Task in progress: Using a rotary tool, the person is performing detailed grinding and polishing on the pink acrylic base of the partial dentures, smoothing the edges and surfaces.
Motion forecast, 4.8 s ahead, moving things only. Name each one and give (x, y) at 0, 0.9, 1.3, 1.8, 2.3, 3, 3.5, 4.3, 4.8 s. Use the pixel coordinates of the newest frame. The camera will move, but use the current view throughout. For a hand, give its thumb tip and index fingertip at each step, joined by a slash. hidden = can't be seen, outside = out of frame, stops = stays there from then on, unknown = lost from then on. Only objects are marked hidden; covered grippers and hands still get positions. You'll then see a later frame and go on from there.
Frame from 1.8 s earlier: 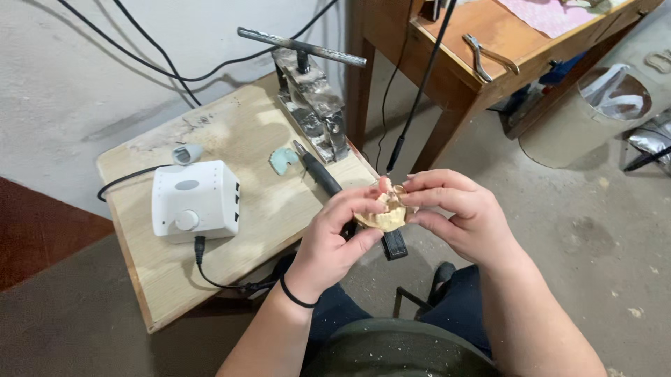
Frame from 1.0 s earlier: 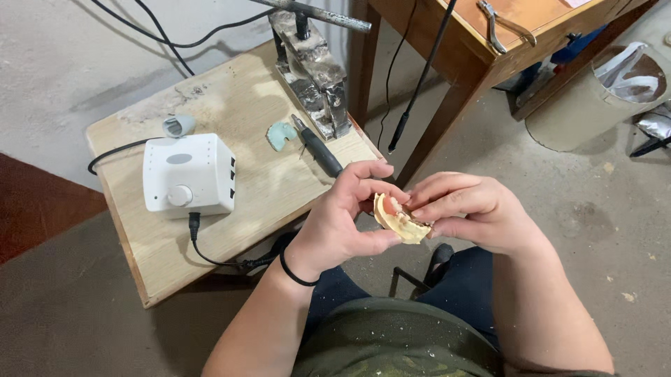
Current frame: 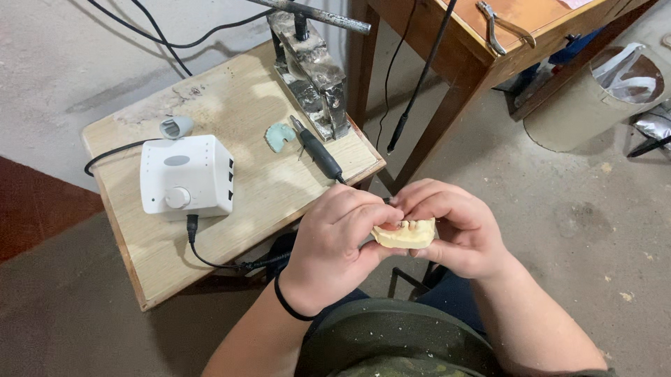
yellow plaster dental cast: (405, 234) (398, 220) (391, 218) (407, 178) (411, 187) stops
pink partial denture: (394, 224) (398, 210) (403, 200) (409, 189) (411, 196) (405, 197) (406, 196) (414, 199) (408, 198)
left hand: (406, 243)/(401, 217) (399, 235)/(391, 205) (397, 231)/(383, 204) (388, 193)/(410, 187) (403, 204)/(393, 168) (391, 192)/(389, 163) (397, 200)/(389, 168) (399, 206)/(389, 172) (385, 193)/(386, 159)
right hand: (410, 256)/(409, 225) (403, 240)/(410, 199) (390, 235)/(398, 201) (412, 195)/(408, 167) (423, 200)/(419, 164) (414, 207)/(422, 170) (417, 195)/(418, 160) (430, 190)/(416, 156) (436, 195)/(433, 154)

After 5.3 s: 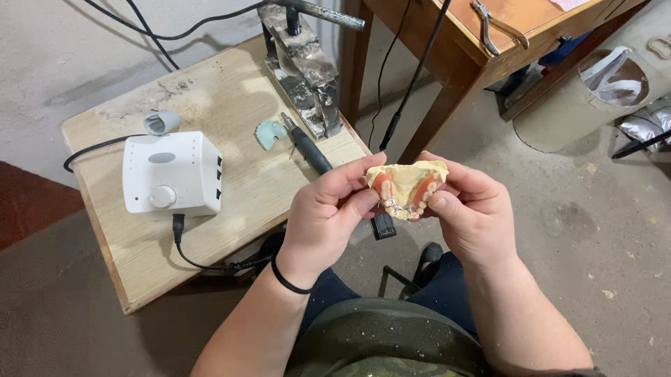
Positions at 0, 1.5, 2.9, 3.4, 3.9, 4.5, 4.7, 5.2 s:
yellow plaster dental cast: (406, 186) (410, 189) (394, 194) (393, 193) (396, 194) (396, 198) stops
left hand: (380, 192)/(383, 154) (386, 196)/(389, 158) (400, 235)/(381, 181) (401, 231)/(384, 177) (401, 236)/(383, 175) (404, 242)/(385, 181) stops
right hand: (431, 198)/(432, 155) (438, 201)/(440, 157) (441, 217)/(416, 182) (420, 225)/(411, 204) (420, 231)/(419, 210) (421, 234)/(424, 218) (421, 240)/(426, 222) (419, 238)/(409, 219)

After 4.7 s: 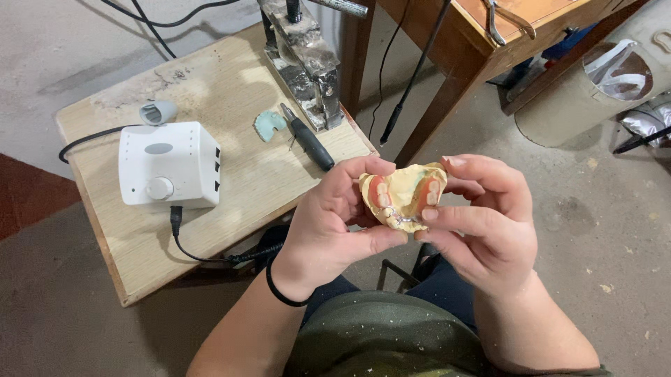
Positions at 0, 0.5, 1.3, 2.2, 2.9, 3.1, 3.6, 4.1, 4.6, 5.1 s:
yellow plaster dental cast: (404, 193) (404, 192) (394, 186) (391, 189) (396, 191) (395, 191) (389, 186) (391, 183) (387, 186) (381, 183)
pink partial denture: (405, 202) (404, 201) (397, 194) (388, 182) (385, 186) (383, 186) (377, 183) hidden hidden hidden
left hand: (407, 240)/(390, 174) (407, 237)/(393, 174) (402, 224)/(385, 168) (398, 214)/(378, 187) (383, 211)/(385, 192) (382, 209)/(386, 194) (384, 203)/(378, 193) (394, 206)/(395, 162) (395, 210)/(394, 162) (386, 197)/(389, 161)
right hand: (425, 235)/(430, 217) (423, 233)/(413, 214) (416, 216)/(400, 209) (407, 214)/(403, 156) (409, 203)/(392, 157) (406, 203)/(388, 157) (399, 196)/(382, 151) (401, 195)/(383, 147) (404, 168)/(375, 164) (402, 155)/(372, 159)

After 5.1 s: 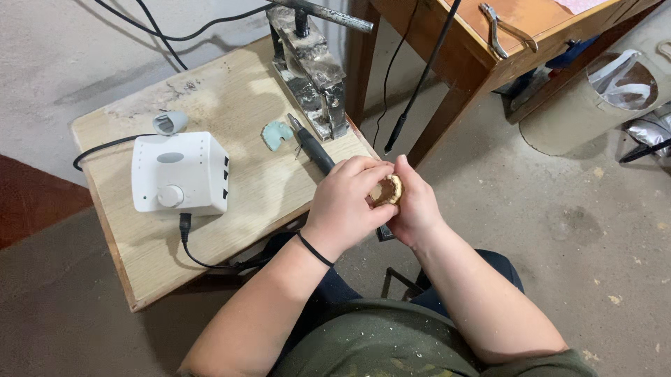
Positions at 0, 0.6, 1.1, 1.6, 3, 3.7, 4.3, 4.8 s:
yellow plaster dental cast: (386, 191) (380, 176) (270, 169) (254, 161) stops
pink partial denture: hidden (354, 178) (245, 178) (305, 183) stops
black rotary handpiece: (313, 149) (313, 149) (313, 149) (309, 147) (386, 167) (384, 172) (400, 193) (408, 211)
teal horseshoe-shaped dental mold: (276, 134) (276, 134) (276, 134) (276, 134) hidden (246, 123) (250, 130) (250, 130)
pink-tipped grinding bur: hidden hidden hidden hidden hidden hidden (364, 152) (372, 179)
left hand: (391, 204)/(394, 169) (371, 193)/(355, 155) (271, 189)/(244, 164) (316, 196)/(304, 167) (266, 121)/(272, 122) (273, 136)/(279, 141) (368, 154)/(361, 134) (379, 171)/(370, 167)
right hand: (406, 163)/(377, 167) (409, 144)/(368, 151) (265, 179)/(271, 164) (310, 166)/(318, 139) (383, 191)/(380, 174) (381, 196)/(378, 181) (382, 206)/(381, 177) (390, 222)/(386, 193)

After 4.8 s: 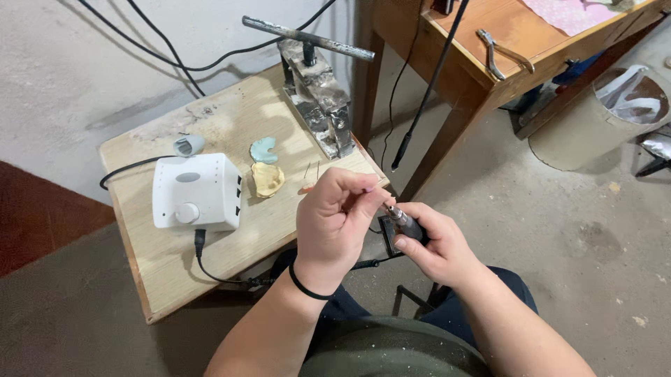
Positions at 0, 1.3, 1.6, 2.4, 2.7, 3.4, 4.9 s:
pink partial denture: (306, 192) (306, 192) (306, 192) (306, 192) (331, 199) (409, 223) (432, 226)
black rotary handpiece: (409, 226) (419, 224) (424, 221) (442, 222) (431, 232) (430, 237) (432, 250)
pink-tipped grinding bur: (373, 196) hidden (422, 179) (468, 151) (448, 163) (449, 198) (444, 227)
left hand: (379, 189)/(370, 185) (411, 189)/(407, 184) (430, 209)/(415, 162) (228, 200)/(224, 154) (321, 217)/(326, 195) (422, 248)/(413, 193) (443, 262)/(441, 206)
right hand: (394, 237)/(389, 209) (410, 230)/(411, 223) (431, 203)/(402, 227) (445, 195)/(435, 204) (428, 210)/(421, 192) (424, 225)/(420, 226) (446, 227)/(427, 252)

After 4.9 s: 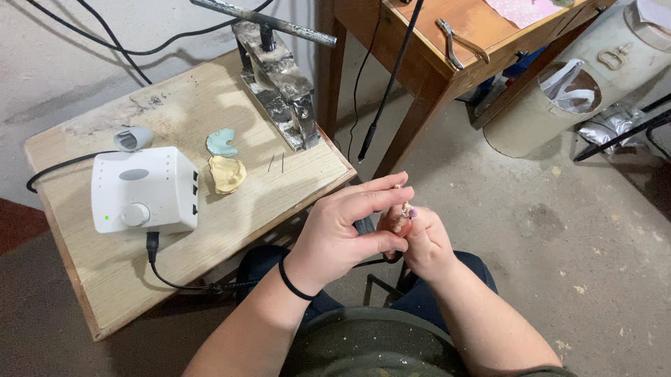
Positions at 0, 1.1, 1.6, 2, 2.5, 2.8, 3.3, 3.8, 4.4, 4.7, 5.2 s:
pink partial denture: (402, 213) (395, 218) (393, 220) (393, 220) (393, 220) (392, 221) (392, 224) (378, 218) (385, 217) (378, 208) (385, 194)
black rotary handpiece: (402, 237) hidden hidden hidden hidden hidden hidden (408, 236) (399, 240) (401, 238) (420, 212)
pink-tipped grinding bur: (412, 214) (407, 215) (406, 217) (405, 218) (404, 217) (404, 217) (405, 220) (413, 216) (400, 219) (408, 222) (436, 185)
left hand: (413, 248)/(410, 193) (403, 248)/(405, 195) (400, 247)/(406, 198) (398, 245)/(407, 197) (398, 246)/(407, 199) (397, 247)/(405, 198) (395, 250)/(406, 199) (390, 250)/(383, 189) (399, 242)/(392, 189) (393, 236)/(386, 182) (393, 215)/(390, 192)
right hand: (414, 213)/(396, 239) (404, 219)/(390, 238) (399, 221)/(392, 238) (400, 224)/(391, 240) (402, 224)/(393, 239) (401, 225)/(389, 239) (401, 229)/(390, 237) (393, 218)/(401, 247) (387, 226)/(394, 246) (388, 223)/(388, 239) (390, 201)/(389, 198)

